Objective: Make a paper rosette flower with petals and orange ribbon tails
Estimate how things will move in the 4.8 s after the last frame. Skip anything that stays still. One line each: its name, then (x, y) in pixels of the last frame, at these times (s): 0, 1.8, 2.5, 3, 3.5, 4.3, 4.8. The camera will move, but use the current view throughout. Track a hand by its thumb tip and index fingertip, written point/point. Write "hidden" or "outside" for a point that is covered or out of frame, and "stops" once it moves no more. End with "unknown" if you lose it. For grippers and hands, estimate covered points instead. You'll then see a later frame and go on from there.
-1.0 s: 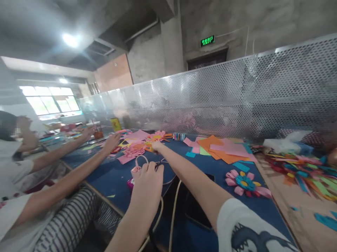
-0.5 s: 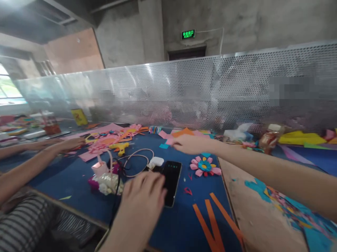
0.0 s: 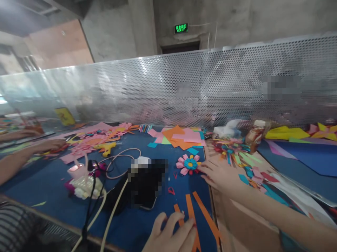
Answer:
orange paper ribbon strip: (192, 218) (192, 188) (192, 175) stops
left hand: (187, 230)/(195, 227) (191, 201)/(194, 198) (202, 195)/(193, 180) (193, 187)/(193, 182) (195, 188)/(194, 181) (199, 188)/(194, 180) (199, 198)/(193, 183)
right hand: (204, 173)/(198, 169) (196, 166)/(196, 169) (198, 162)/(192, 162) (203, 161)/(195, 164) (201, 160)/(192, 162) (200, 162)/(192, 163) (198, 165)/(189, 164)

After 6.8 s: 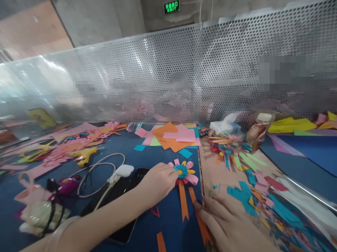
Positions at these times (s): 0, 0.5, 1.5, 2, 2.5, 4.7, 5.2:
pink and blue paper flower: (181, 172) (183, 181) (184, 182) (183, 183) (183, 183) (179, 184) (176, 196)
orange paper ribbon strip: (199, 216) (199, 222) (198, 221) (197, 220) (196, 221) (192, 241) (192, 241)
orange paper ribbon strip: (161, 243) (161, 243) (161, 243) (161, 243) (161, 243) (161, 243) (168, 243)
left hand: (177, 178)/(176, 180) (179, 189)/(180, 190) (179, 191)/(180, 193) stops
right hand: (209, 224)/(197, 213) (207, 224)/(196, 215) (208, 220)/(193, 208) (206, 220)/(191, 207) (208, 218)/(190, 207) (184, 188)/(186, 195) (180, 202)/(184, 211)

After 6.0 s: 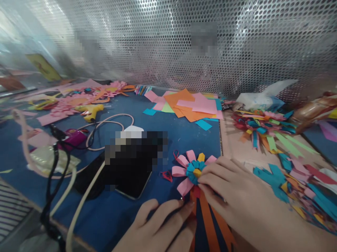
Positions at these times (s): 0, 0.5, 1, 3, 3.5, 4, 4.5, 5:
pink and blue paper flower: (196, 172) (196, 174) (195, 174) (199, 175) (206, 183) (252, 159) (269, 134) (287, 126)
orange paper ribbon strip: (207, 222) (207, 222) (207, 222) (207, 222) (226, 238) (265, 238) hidden hidden
orange paper ribbon strip: (223, 224) (223, 224) (223, 224) (223, 224) outside hidden hidden hidden
orange paper ribbon strip: (192, 216) (192, 220) (192, 221) (194, 226) (213, 245) hidden hidden hidden
left hand: (186, 234)/(189, 229) (196, 244)/(193, 223) (197, 251)/(191, 228) (193, 250)/(193, 223) (168, 230)/(182, 214) (234, 146)/(206, 113) (265, 125)/(247, 87) (270, 113)/(235, 69)

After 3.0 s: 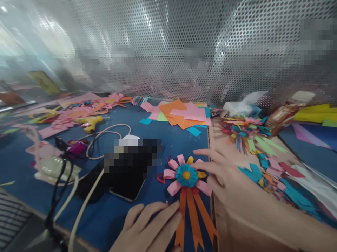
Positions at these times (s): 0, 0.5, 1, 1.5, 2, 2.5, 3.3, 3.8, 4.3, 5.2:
pink and blue paper flower: (186, 175) (192, 181) (213, 155) (217, 138) (226, 132) (227, 126) (226, 169) (233, 167) (246, 181) (242, 185)
orange paper ribbon strip: (194, 219) (208, 226) (218, 209) (233, 199) (233, 186) (229, 174) (255, 137) (255, 129) (282, 148) (263, 147)
orange paper ribbon strip: (206, 216) (223, 226) (244, 220) (266, 214) (267, 197) (256, 181) (285, 145) (283, 138) (331, 168) (302, 164)
orange paper ribbon strip: (181, 218) (196, 231) (203, 219) (217, 215) (218, 200) (215, 179) (247, 141) (246, 129) (271, 146) (250, 150)
left hand: (179, 237)/(181, 217) (158, 219)/(170, 206) (201, 147)/(187, 123) (217, 132)/(209, 105) (220, 124)/(201, 92) (220, 133)/(207, 112) (216, 140)/(217, 133) (226, 159)/(213, 126) (237, 173)/(224, 136) (241, 178)/(229, 146)

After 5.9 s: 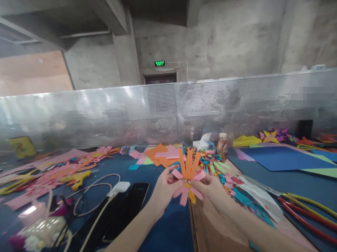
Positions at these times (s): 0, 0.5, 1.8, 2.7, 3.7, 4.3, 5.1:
pink and blue paper flower: (188, 183) (191, 176) (188, 174) (189, 177) stops
orange paper ribbon strip: (189, 161) (188, 190) (186, 197) (186, 200) stops
orange paper ribbon strip: (196, 163) (196, 196) (193, 197) stops
orange paper ribbon strip: (182, 162) (176, 189) (178, 199) stops
left hand: (187, 179)/(179, 166) (170, 161)/(179, 161) (186, 178)/(182, 169) (189, 181)/(183, 171) (185, 177)/(182, 167) (183, 175)/(180, 167) (183, 177)/(177, 167)
right hand: (189, 179)/(187, 173) (200, 182)/(194, 180) (190, 180)/(187, 177) (190, 180)/(189, 179) stops

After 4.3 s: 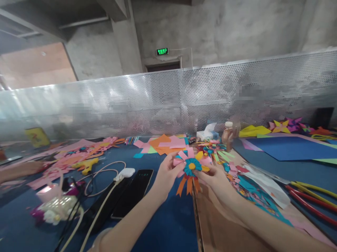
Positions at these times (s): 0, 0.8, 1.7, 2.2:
left hand: (187, 161)/(183, 154) (186, 163)/(180, 154) (184, 165)/(186, 163) (182, 165)/(185, 164)

